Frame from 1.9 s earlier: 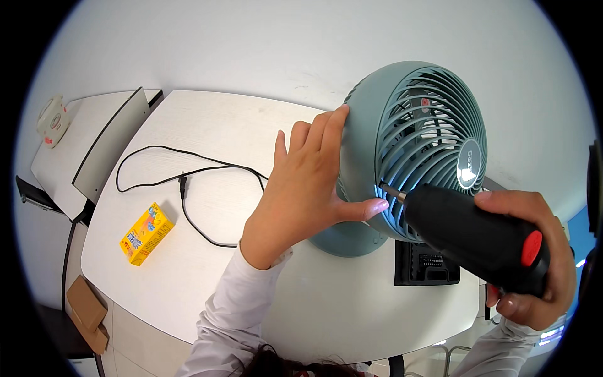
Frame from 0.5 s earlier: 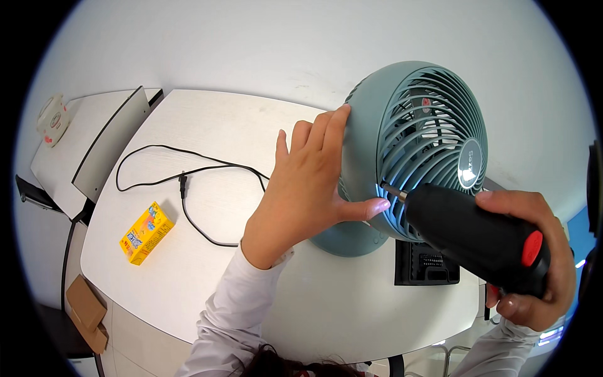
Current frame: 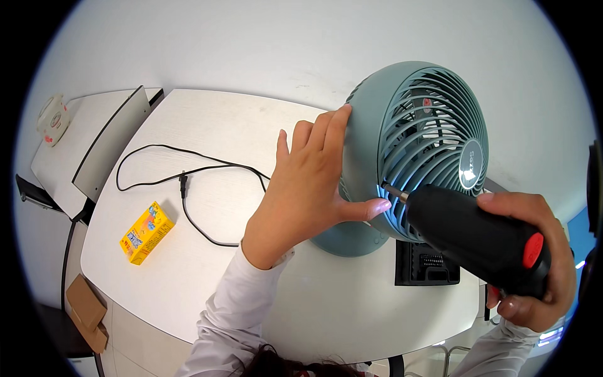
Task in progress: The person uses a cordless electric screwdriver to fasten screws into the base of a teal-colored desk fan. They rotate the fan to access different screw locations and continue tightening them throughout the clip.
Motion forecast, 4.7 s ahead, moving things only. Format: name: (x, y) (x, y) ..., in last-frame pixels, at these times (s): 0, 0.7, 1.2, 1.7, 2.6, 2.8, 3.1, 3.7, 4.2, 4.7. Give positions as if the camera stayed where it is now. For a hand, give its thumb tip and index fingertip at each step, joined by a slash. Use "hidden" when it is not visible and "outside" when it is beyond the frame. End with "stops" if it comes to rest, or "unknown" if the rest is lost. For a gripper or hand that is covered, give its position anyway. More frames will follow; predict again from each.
right hand: (501, 293)/(493, 188) (498, 301)/(495, 189) (502, 289)/(499, 188) (506, 294)/(497, 187) (502, 296)/(499, 187) (503, 298)/(497, 188) (504, 296)/(497, 187) (495, 302)/(499, 187) stops

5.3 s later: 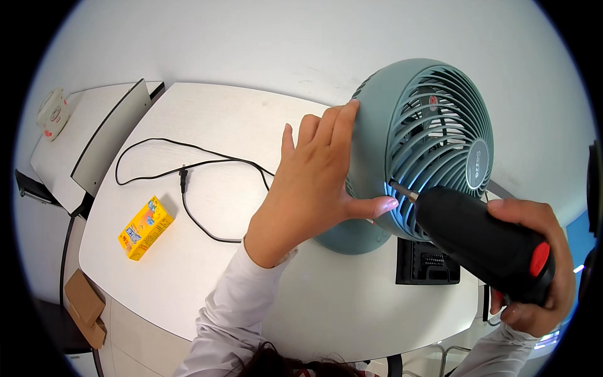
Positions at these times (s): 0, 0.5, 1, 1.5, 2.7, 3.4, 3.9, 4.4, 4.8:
right hand: (497, 308)/(503, 189) (498, 308)/(503, 188) (496, 309)/(505, 190) (497, 315)/(506, 191) (498, 316)/(507, 194) (496, 315)/(514, 197) (498, 314)/(513, 196) (496, 313)/(506, 192) (496, 317)/(502, 193)

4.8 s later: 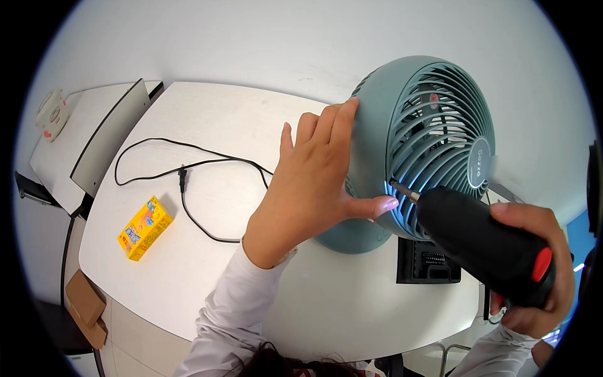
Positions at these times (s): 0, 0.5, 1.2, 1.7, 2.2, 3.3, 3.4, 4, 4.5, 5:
black and red cordless screwdriver: (484, 244) (481, 258) (488, 263) (490, 265) (490, 259) (486, 242) (485, 243) (493, 254) (524, 286) (500, 293)
left hand: (376, 200)/(352, 104) (381, 201)/(348, 105) (372, 203)/(341, 106) (364, 192)/(338, 105) (356, 179)/(333, 100) (342, 171)/(319, 94) (342, 171)/(318, 94) (346, 174)/(324, 96) (345, 180)/(330, 100) (345, 179)/(326, 100)
right hand: (499, 316)/(504, 193) (469, 319)/(474, 206) (481, 308)/(487, 240) (485, 312)/(488, 244) (488, 306)/(481, 241) (478, 305)/(471, 236) (478, 305)/(471, 235) (487, 312)/(477, 238) (509, 345)/(532, 251) (507, 343)/(508, 271)

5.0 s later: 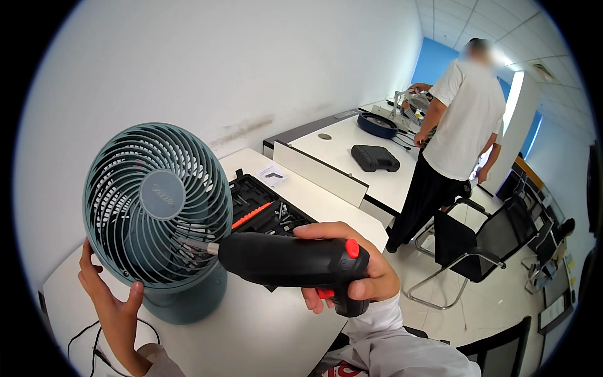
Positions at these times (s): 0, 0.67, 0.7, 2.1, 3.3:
black and red cordless screwdriver: (287, 262) (294, 276) (293, 276) (290, 269) (228, 279)
right hand: (355, 292)/(296, 225) (368, 309)/(299, 242) (368, 309)/(299, 243) (359, 298)/(296, 239) (269, 319)/(246, 221)

